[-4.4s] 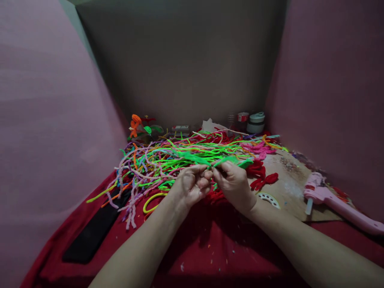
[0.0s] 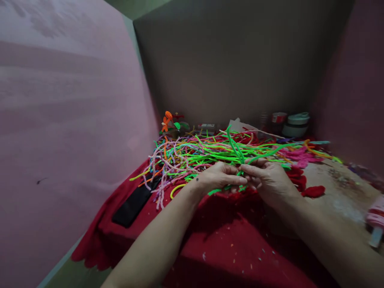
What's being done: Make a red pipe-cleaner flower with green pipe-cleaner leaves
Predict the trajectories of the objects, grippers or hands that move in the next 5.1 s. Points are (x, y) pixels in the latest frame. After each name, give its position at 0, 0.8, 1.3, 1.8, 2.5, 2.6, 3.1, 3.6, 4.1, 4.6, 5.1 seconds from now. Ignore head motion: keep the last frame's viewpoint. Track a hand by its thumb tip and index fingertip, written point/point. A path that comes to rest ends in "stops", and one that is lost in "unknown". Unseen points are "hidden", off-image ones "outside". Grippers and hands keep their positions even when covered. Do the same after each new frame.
twisted green pipe cleaners: (242, 166) (239, 173) (236, 175) (236, 181) (242, 172) (242, 172) (240, 168) (246, 161) (256, 158) (249, 158) (241, 157)
left hand: (250, 181)/(244, 187) (237, 176)/(237, 184) (234, 173)/(229, 183) (234, 176)/(233, 185) (239, 180)/(242, 185) (241, 179)/(243, 184) (246, 165)/(240, 168) (243, 162)/(241, 159) (229, 163)/(237, 166) (227, 163)/(230, 162) (200, 162)/(211, 157)
right hand: (242, 166)/(246, 163) (244, 169)/(238, 165) (238, 178)/(236, 172) (238, 181)/(239, 179) (242, 170)/(241, 164) (242, 169)/(243, 166) (242, 169)/(242, 168) (253, 159)/(256, 157) (260, 157)/(268, 155) (244, 162)/(249, 163) (247, 153)/(252, 150)

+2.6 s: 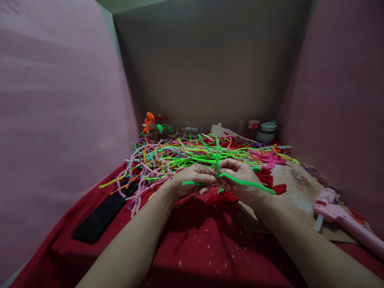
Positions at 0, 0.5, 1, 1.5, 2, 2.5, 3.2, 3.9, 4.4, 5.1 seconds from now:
twisted green pipe cleaners: (218, 174) (217, 170) (222, 164) (231, 161) (225, 161) (219, 160) hidden hidden hidden hidden
bundle of neon green pipe cleaners: (209, 152) (209, 152) (209, 152) (209, 152) (209, 152) (209, 152) (209, 152) (209, 152) (205, 150) (199, 148)
left hand: (218, 181)/(220, 186) (222, 168)/(217, 171) (219, 165)/(218, 162) (208, 166)/(214, 169) (205, 166)/(208, 165) (181, 166)/(191, 160) (184, 166)/(188, 165) (169, 140)/(172, 142) (192, 158)/(192, 160) (190, 139)/(187, 143)
right hand: (218, 172)/(220, 169) (219, 172)/(219, 171) (228, 162)/(231, 160) (235, 160)/(242, 158) (221, 165)/(225, 165) (224, 156)/(228, 154) (230, 151)/(234, 146) (211, 167)/(202, 163) (211, 174)/(202, 165) (209, 161)/(204, 159)

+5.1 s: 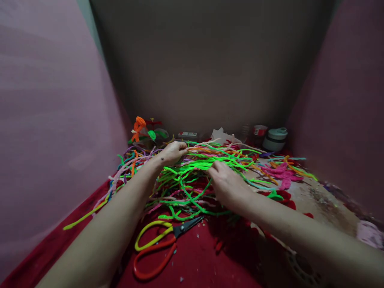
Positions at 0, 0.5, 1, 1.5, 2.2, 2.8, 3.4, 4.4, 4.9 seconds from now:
bundle of neon green pipe cleaners: (203, 166) (194, 156) (193, 154) (193, 156) (192, 166) stops
green pipe cleaner: hidden hidden hidden hidden (187, 171) (259, 163) (227, 186) (224, 217) (210, 241)
left hand: (190, 152)/(186, 157) (186, 148)/(185, 148) unknown
right hand: (215, 182)/(209, 179) (210, 155)/(207, 156) (205, 156)/(204, 153) (209, 162)/(199, 153) (183, 172)/(190, 177) (268, 154)/(267, 157) (239, 187)/(238, 177) (221, 215)/(222, 227) (209, 241)/(211, 252)

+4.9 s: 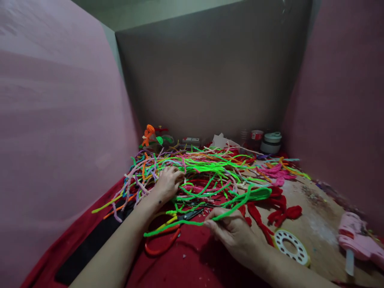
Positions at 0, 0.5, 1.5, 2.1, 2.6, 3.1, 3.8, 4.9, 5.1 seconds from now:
green pipe cleaner: (207, 222) (205, 225) (210, 223) (210, 223) (211, 191) (180, 159) (214, 174) (236, 195) (239, 206)
green pipe cleaner: hidden hidden hidden (122, 140) (141, 147) (159, 158) (183, 165) (206, 182) (198, 180)
right hand: (206, 222)/(208, 232) (205, 222)/(208, 235) (208, 226)/(209, 233) (207, 224)/(210, 236) (203, 187)/(199, 195) (166, 155)/(167, 159) (202, 158)/(205, 158) (225, 190)/(222, 182) (230, 183)/(225, 180)

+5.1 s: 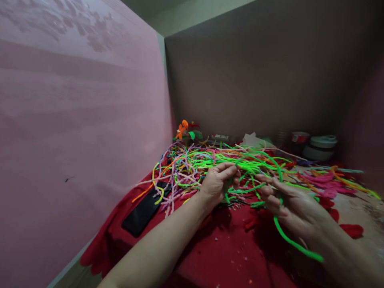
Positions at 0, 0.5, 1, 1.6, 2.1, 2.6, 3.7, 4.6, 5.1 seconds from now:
green pipe cleaner: (278, 204) (260, 207) (261, 190) (259, 193) (260, 195) (259, 204) (255, 194) (262, 190) (274, 186)
green pipe cleaner: (235, 172) (246, 186) (250, 180) (252, 185) (257, 193) (257, 199) (250, 191) (259, 191) (272, 190)
left hand: (237, 168)/(236, 169) (259, 193)/(257, 193) (250, 184)/(248, 182) (255, 187)/(252, 186) (258, 197)/(259, 200) (257, 203)/(260, 201) (259, 198)/(248, 202) (261, 204)/(252, 212) (272, 217)/(269, 227)
right hand: (269, 180)/(263, 177) (249, 206)/(247, 204) (259, 188)/(259, 187) (257, 189)/(253, 189) (257, 192)/(260, 201) (261, 206)/(267, 213) (258, 199)/(252, 194) (265, 185)/(265, 188) (270, 181)/(274, 182)

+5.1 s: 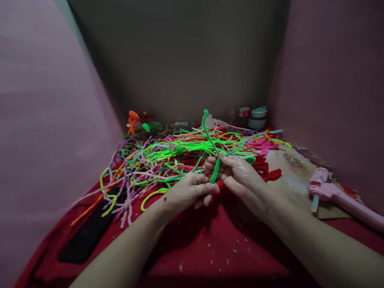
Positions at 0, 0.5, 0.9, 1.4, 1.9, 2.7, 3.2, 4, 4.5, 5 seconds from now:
green pipe cleaner: (218, 159) (222, 160) (216, 166) (212, 171) (207, 178) (198, 183) (198, 182) (199, 177) (198, 181) (195, 182)
green pipe cleaner: (217, 163) (221, 163) (217, 167) (213, 167) (205, 177) (196, 182) (196, 180) (197, 176) (196, 179) (193, 180)
left hand: (218, 187)/(218, 196) (222, 184)/(218, 191) (227, 205)/(219, 217) (208, 170)/(212, 173) (205, 176)/(208, 179) (175, 148)/(175, 152) (167, 146)/(164, 153) (193, 160)/(191, 168) (190, 159)/(188, 164) (186, 158)/(183, 168)

